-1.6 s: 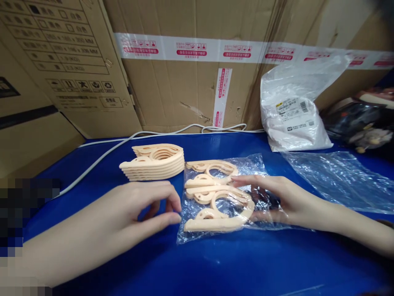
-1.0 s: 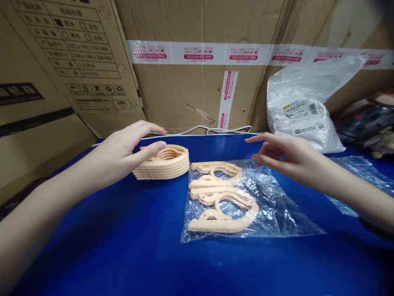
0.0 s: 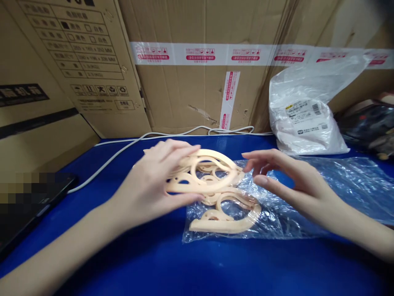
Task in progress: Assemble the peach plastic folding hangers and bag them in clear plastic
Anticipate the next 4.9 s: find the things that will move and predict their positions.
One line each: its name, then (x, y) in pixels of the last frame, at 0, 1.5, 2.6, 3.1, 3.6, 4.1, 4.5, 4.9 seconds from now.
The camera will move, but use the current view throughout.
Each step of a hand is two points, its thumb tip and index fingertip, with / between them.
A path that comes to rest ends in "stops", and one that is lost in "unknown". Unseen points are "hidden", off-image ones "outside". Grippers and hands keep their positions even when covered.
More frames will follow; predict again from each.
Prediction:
clear plastic bag of peach hangers: (239, 202) (239, 202) (239, 199) (241, 199) (245, 196) (236, 190) (228, 183) (226, 188)
peach folding hanger: (200, 171) (275, 168) (227, 186) (227, 187) (223, 180) (221, 180) (221, 178) (221, 182)
left hand: (201, 193)/(200, 147) (223, 249)/(219, 158) (212, 211)/(216, 177) (221, 215)/(227, 184) (279, 261)/(270, 205) (274, 258)/(290, 231) (270, 235)/(270, 225) (264, 241)/(261, 240)
right hand: (253, 177)/(242, 160) (282, 188)/(265, 139) (258, 196)/(245, 152) (257, 183)/(246, 152) (262, 157)/(259, 136) (262, 174)/(250, 137) (245, 184)/(232, 158) (246, 186)/(224, 169)

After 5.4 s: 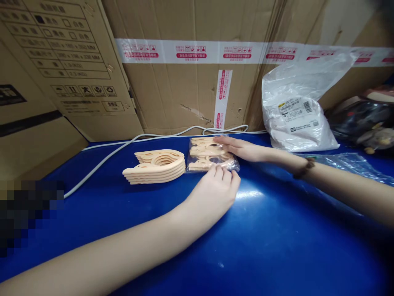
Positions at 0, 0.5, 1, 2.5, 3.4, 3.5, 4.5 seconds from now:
clear plastic bag of peach hangers: (212, 155) (207, 145) (207, 144) (212, 146) stops
peach folding hanger: (209, 150) (204, 142) (204, 141) hidden hidden hidden hidden
clear plastic bag: (348, 173) (348, 173) (348, 173) (244, 216) (248, 231) (247, 231) (242, 232)
left hand: (230, 186)/(233, 172) (236, 181)/(223, 156) (236, 182)/(227, 156) (218, 236)/(209, 184) (197, 292)/(201, 188) (196, 288)/(201, 189) (197, 279)/(207, 189)
right hand: (223, 147)/(212, 141) (206, 137)/(205, 132) (241, 132)/(233, 127) (243, 203)/(225, 174) (260, 185)/(260, 177) (260, 194)/(263, 183) (262, 267)/(218, 194)

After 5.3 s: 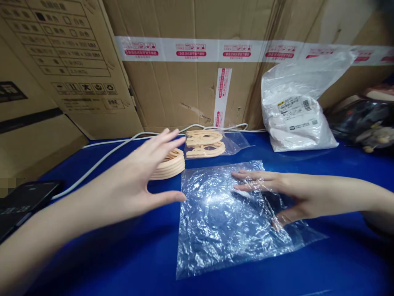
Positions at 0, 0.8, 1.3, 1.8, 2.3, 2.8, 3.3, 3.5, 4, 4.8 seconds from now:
clear plastic bag: (234, 215) (234, 216) (232, 222) (236, 225) (236, 225) (233, 222) stops
peach folding hanger: (166, 156) (156, 156) (176, 158) (229, 207) (296, 165) (256, 187) (238, 188) (225, 189) (211, 187) (210, 187)
left hand: (184, 196)/(184, 139) (159, 168)/(159, 141) (178, 177)/(177, 136) (232, 239)/(231, 166) (176, 216)/(193, 177) (180, 203)/(184, 199) (168, 204)/(180, 206) (168, 206)/(179, 206) (173, 202)/(179, 205) (166, 173)/(164, 144)
right hand: (276, 228)/(236, 188) (276, 221)/(241, 191) (269, 187)/(267, 190) (247, 247)/(224, 173) (308, 169)/(285, 136) (270, 206)/(245, 158) (264, 193)/(246, 156) (251, 193)/(236, 156) (240, 187)/(229, 156) (259, 171)/(248, 149)

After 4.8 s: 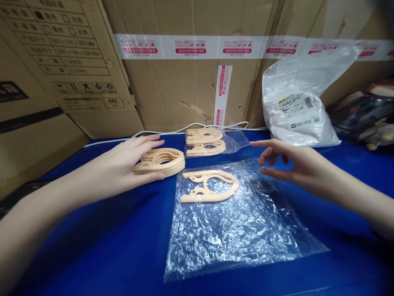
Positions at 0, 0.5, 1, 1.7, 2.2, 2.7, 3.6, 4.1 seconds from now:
peach folding hanger: (159, 160) (158, 159) (206, 182) (221, 196) (281, 166) (265, 214) (221, 226) (220, 228)
left hand: (166, 172)/(164, 142) (158, 165)/(151, 143) (191, 198)/(198, 150) (211, 219)/(217, 159) (183, 252)/(194, 162) unknown
right hand: (258, 169)/(248, 147) (253, 171)/(246, 156) (250, 179)/(236, 157) (244, 217)/(228, 163) (291, 180)/(274, 135) (290, 231)/(255, 179) (262, 218)/(233, 176) (265, 196)/(243, 165)

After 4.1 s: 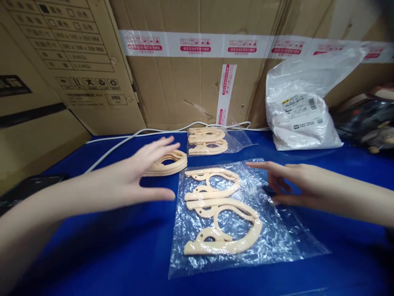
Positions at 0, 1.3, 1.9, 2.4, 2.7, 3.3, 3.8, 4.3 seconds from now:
peach folding hanger: (165, 160) (204, 179) (284, 160) (285, 181) (248, 186) (220, 182) (214, 182) (214, 183)
left hand: (169, 195)/(175, 145) (199, 198)/(201, 155) (216, 203)/(215, 158) (187, 181)/(191, 176) (181, 178)/(191, 175) (182, 173)/(184, 175) (177, 171)/(184, 172) (178, 173)/(185, 171)
right hand: (268, 196)/(246, 165) (255, 197)/(242, 158) (272, 189)/(257, 143) (298, 193)/(268, 158) (266, 203)/(242, 164) (245, 191)/(234, 161) (238, 189)/(229, 160) (243, 184)/(238, 158)

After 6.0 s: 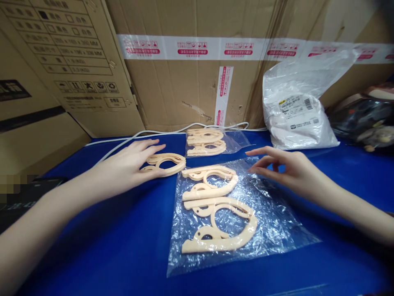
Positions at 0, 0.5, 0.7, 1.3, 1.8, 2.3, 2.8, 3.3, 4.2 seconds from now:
peach folding hanger: (161, 163) (152, 158) (151, 153) (234, 211) (285, 160) (282, 203) (255, 213) (233, 220) (215, 222)
left hand: (166, 170)/(164, 145) (152, 167)/(145, 150) (150, 161)/(142, 145) (226, 230)/(227, 182) (201, 257)/(204, 171) (185, 261)/(202, 182) (172, 250)/(195, 183) (173, 250)/(194, 184) (170, 241)/(191, 179)
right hand: (253, 169)/(246, 156) (256, 166)/(249, 156) (257, 165)/(250, 155) (246, 241)/(227, 192) (290, 176)/(276, 136) (288, 206)/(271, 172) (287, 220)/(253, 170) (269, 222)/(238, 176) (255, 227)/(226, 178)

